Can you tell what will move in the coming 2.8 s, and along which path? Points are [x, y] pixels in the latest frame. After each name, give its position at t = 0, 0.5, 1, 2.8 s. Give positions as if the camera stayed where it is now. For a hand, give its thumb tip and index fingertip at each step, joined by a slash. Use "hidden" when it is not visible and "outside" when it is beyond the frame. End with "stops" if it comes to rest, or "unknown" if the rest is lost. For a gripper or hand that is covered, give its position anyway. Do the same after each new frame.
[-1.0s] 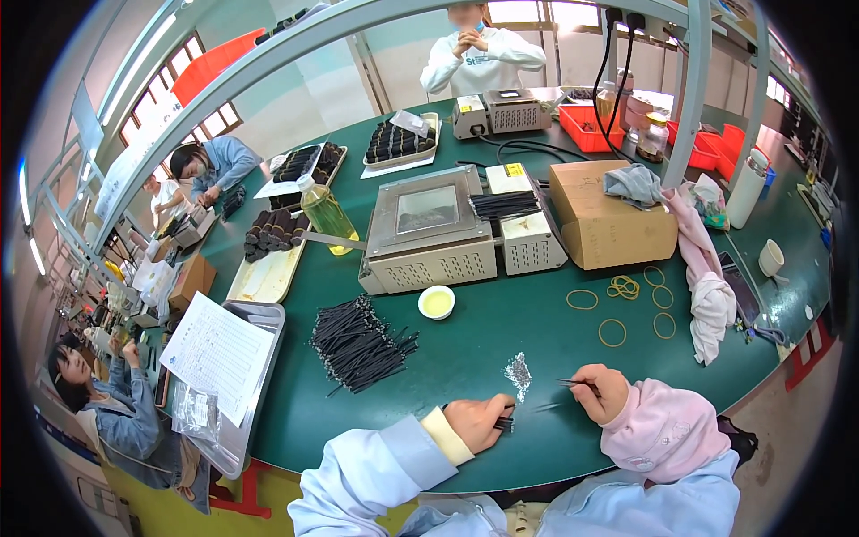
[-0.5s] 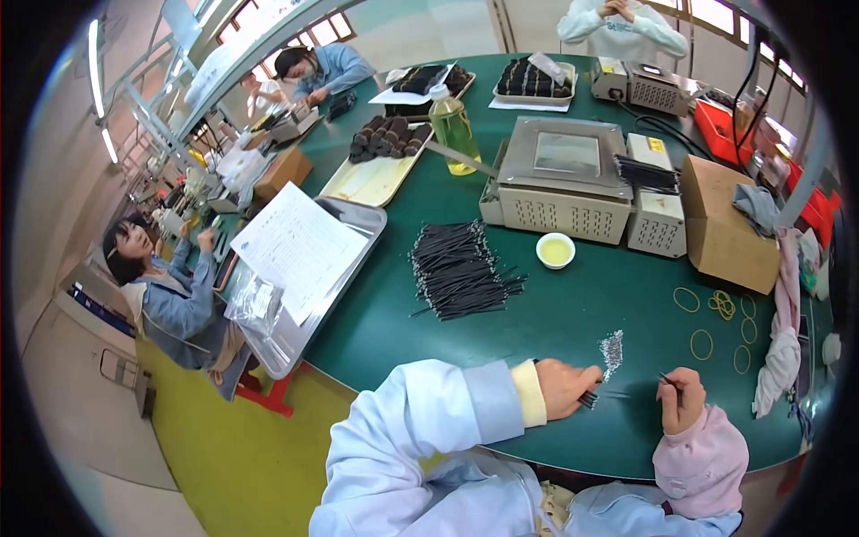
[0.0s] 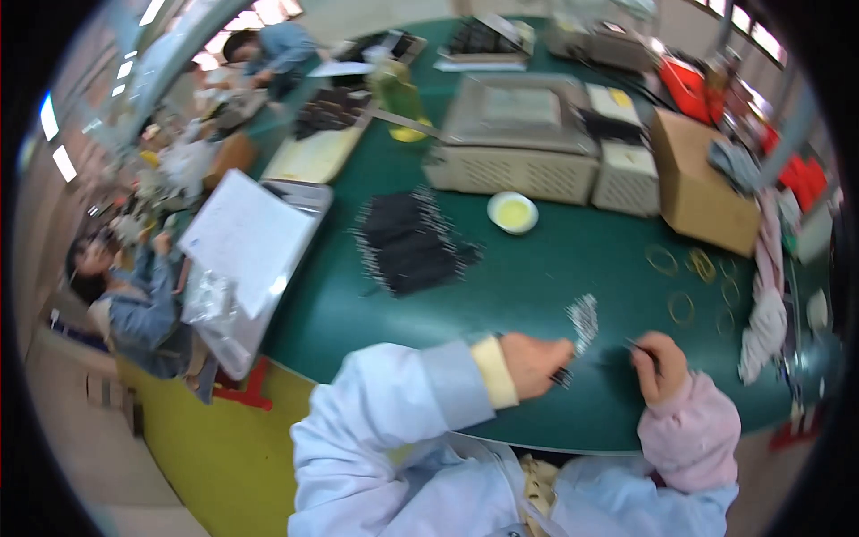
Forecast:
metal tweezers: [636, 348] [599, 357] [603, 350] [584, 360]
small bunch of black cords: [560, 376] [535, 372] [531, 373] [533, 380]
right hand: [633, 357]/[635, 350] [605, 370]/[608, 360] [612, 360]/[620, 348] [590, 368]/[600, 364]

